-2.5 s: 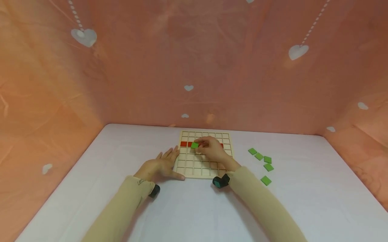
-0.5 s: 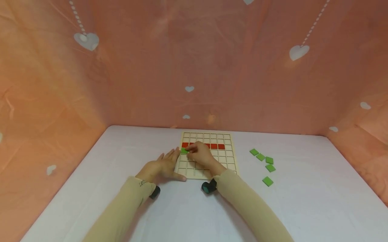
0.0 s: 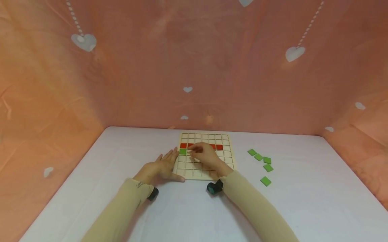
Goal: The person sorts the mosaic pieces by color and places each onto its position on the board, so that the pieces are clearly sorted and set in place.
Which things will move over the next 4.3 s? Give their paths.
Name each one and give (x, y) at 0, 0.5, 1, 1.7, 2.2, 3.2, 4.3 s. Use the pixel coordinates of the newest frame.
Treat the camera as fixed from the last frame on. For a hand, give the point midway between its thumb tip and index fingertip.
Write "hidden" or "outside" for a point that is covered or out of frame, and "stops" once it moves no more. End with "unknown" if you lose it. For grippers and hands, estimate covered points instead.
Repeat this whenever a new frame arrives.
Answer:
green square mosaic tile: (252, 152) (252, 152) (252, 152) (252, 152) (252, 152) (251, 151) (238, 147)
right hand: (187, 153) (202, 152) (217, 150) (240, 145) (249, 148) (249, 152) (236, 146)

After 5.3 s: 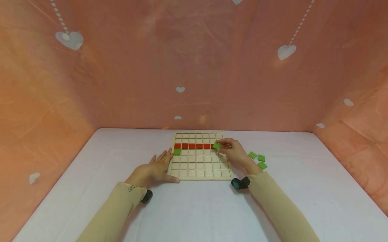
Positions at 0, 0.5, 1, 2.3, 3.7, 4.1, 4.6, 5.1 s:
green square mosaic tile: (216, 146) (210, 147) (203, 148) (184, 151) stops
right hand: (214, 146) (208, 148) (201, 149) (182, 152) (190, 151) (199, 151) (209, 150) (216, 150)

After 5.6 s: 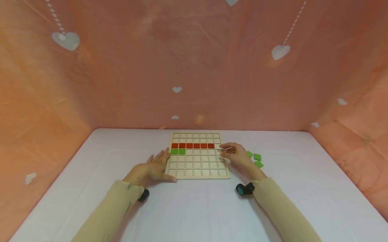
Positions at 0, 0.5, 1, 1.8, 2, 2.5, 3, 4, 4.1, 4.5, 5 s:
right hand: (219, 150) (225, 150) (231, 149) (240, 153) (242, 154) (244, 155) (245, 155) (244, 156) (244, 156) (243, 155) (240, 152)

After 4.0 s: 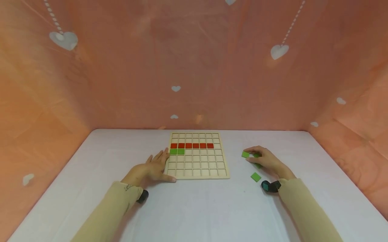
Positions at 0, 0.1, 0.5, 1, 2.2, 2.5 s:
green square mosaic tile: (246, 155) (245, 155) (245, 155) (242, 152) (221, 147) (217, 147)
right hand: (243, 156) (243, 156) (242, 155) (239, 152) (219, 148) (213, 148)

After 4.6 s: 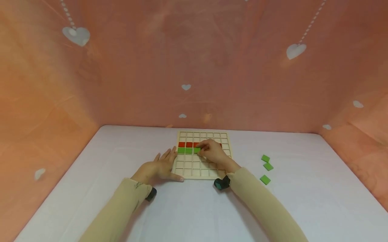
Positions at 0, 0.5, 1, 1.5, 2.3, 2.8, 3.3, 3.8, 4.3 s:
right hand: (194, 151) (194, 151) (196, 152) (202, 152) (210, 153) (217, 154) (223, 153) (230, 152) (238, 151)

